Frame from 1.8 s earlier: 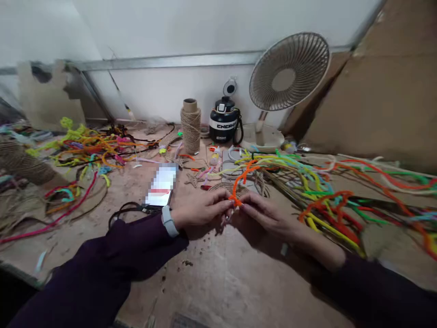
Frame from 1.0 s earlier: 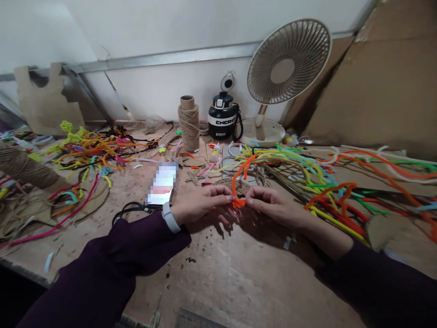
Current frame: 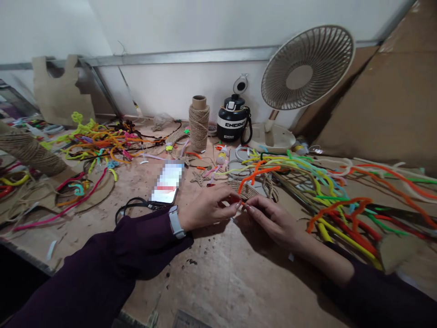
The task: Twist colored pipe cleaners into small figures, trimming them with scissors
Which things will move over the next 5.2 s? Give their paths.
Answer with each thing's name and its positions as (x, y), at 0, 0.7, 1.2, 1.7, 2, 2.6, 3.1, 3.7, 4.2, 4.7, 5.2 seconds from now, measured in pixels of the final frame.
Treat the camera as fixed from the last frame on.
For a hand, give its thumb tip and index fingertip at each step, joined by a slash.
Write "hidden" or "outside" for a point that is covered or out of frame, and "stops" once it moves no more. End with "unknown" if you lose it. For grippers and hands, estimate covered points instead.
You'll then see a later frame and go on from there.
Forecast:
orange pipe cleaner figure: (240, 194) (240, 196) (238, 200) (238, 202) (238, 202) (241, 203) (245, 201) (243, 202) (244, 198) (243, 203) (240, 205)
left hand: (239, 207)/(241, 203) (245, 204)/(240, 195) (248, 210)/(239, 204) (240, 211)/(237, 206) (241, 209)/(237, 201) (244, 207)/(242, 199) (246, 199)/(240, 207) (244, 200)/(237, 207) (241, 193)/(238, 207) (241, 202)/(239, 211) (238, 207)/(238, 214)
right hand: (248, 207)/(245, 213) (250, 205)/(247, 209) (246, 209)/(242, 213) (245, 214)/(240, 218) (245, 214)/(242, 219) (248, 211)/(245, 219) (252, 204)/(246, 209) (248, 209)/(243, 209) (251, 208)/(244, 206) (248, 213)/(239, 210) (252, 215)/(240, 211)

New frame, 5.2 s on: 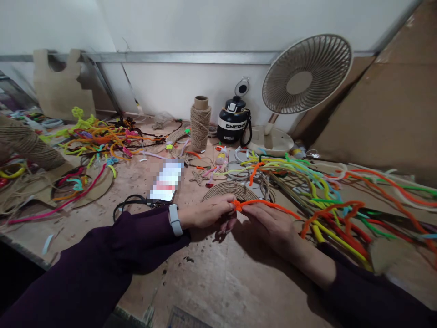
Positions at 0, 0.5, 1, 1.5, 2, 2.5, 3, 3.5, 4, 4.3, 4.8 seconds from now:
orange pipe cleaner figure: (238, 205) (242, 203) (243, 203) (243, 203) (243, 208) (244, 211) (244, 207) (243, 212) (245, 211) (246, 213) (243, 205)
right hand: (250, 215)/(238, 211) (246, 212)/(238, 210) (247, 211)/(240, 209) (249, 211)/(240, 207) (256, 208)/(249, 199) (249, 209)/(248, 217) (245, 205)/(244, 211) (241, 210)/(239, 215) (249, 209)/(252, 220) (245, 207)/(247, 219) (247, 216)/(241, 222)

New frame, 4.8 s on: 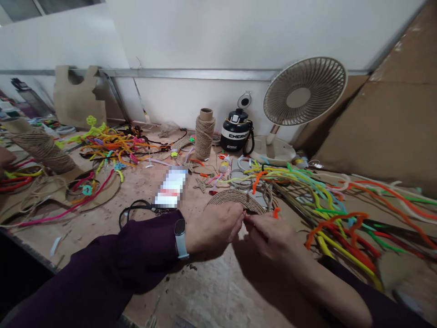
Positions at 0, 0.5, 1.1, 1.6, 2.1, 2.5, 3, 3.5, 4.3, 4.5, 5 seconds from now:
orange pipe cleaner figure: (246, 213) (243, 212) (249, 210) (250, 209) (251, 215) (250, 217) (249, 219) (250, 223) (250, 224) (249, 223) (249, 213)
left hand: (244, 217)/(238, 220) (237, 192)/(237, 212) (250, 204)/(247, 212) (250, 208)/(245, 220) (247, 212)/(242, 224) (249, 213)/(241, 227) (247, 214)/(236, 226) (250, 215)/(240, 229) (254, 218)/(243, 230) (251, 216)/(241, 229) (246, 209)/(242, 222)
right hand: (250, 224)/(244, 230) (255, 222)/(244, 213) (258, 212)/(248, 203) (256, 211)/(255, 220) (251, 217)/(251, 224) (256, 220)/(253, 230) (247, 228)/(246, 222) (248, 228)/(248, 221) (250, 226)/(248, 223) (252, 226)/(247, 222) (255, 216)/(252, 223)

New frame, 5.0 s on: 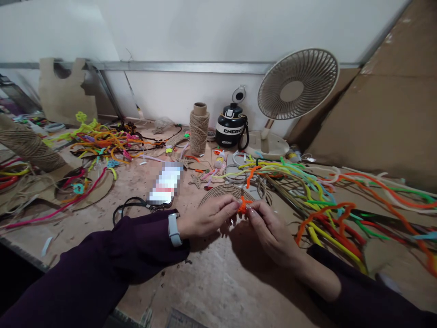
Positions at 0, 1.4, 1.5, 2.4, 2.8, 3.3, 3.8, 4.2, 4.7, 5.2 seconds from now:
left hand: (239, 202)/(236, 216) (243, 219)/(246, 221) (243, 219)/(245, 222) (242, 206)/(237, 217) (241, 200)/(236, 212) (237, 197)/(231, 211) (238, 206)/(232, 213) (237, 209)/(232, 215) (235, 208)/(230, 215) (238, 209)/(233, 217)
right hand: (249, 209)/(246, 216) (246, 209)/(249, 223) (246, 210)/(248, 223) (254, 203)/(252, 215) (248, 210)/(241, 203) (256, 210)/(245, 203) (251, 219)/(239, 209) (247, 222)/(236, 213) (246, 217)/(241, 213) (247, 217)/(240, 215)

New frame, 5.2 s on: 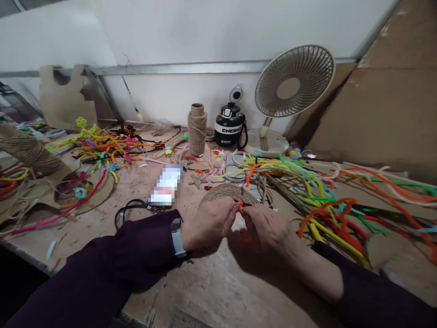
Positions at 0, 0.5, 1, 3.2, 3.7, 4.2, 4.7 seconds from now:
orange pipe cleaner figure: (240, 207) (240, 209) (241, 215) (238, 200) (235, 196) (245, 204) (253, 212)
scissors with red and yellow handles: hidden hidden hidden hidden (318, 232) (305, 236) (294, 244)
left hand: (237, 208)/(233, 216) (238, 206)/(231, 218) (243, 210)/(238, 220) (238, 200)/(233, 208) (236, 195)/(233, 204) (241, 203)/(240, 212) (246, 214)/(245, 222)

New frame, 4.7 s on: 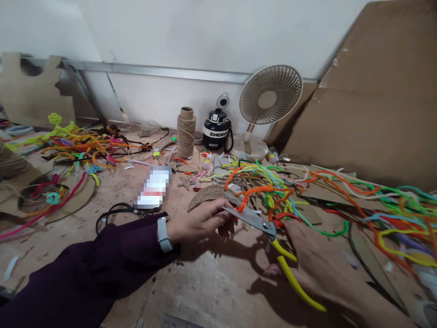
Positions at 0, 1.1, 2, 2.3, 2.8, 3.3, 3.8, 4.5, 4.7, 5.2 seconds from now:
orange pipe cleaner figure: (240, 209) (236, 208) (224, 257) (223, 256) stops
left hand: (234, 211)/(233, 219) (230, 206)/(230, 215) (221, 268)/(228, 248) (224, 267)/(225, 248) (223, 263)/(223, 252) stops
right hand: (267, 257)/(276, 233) (268, 245)/(281, 239) (271, 251)/(274, 237) (231, 275)/(232, 262) (228, 263)/(229, 259) stops

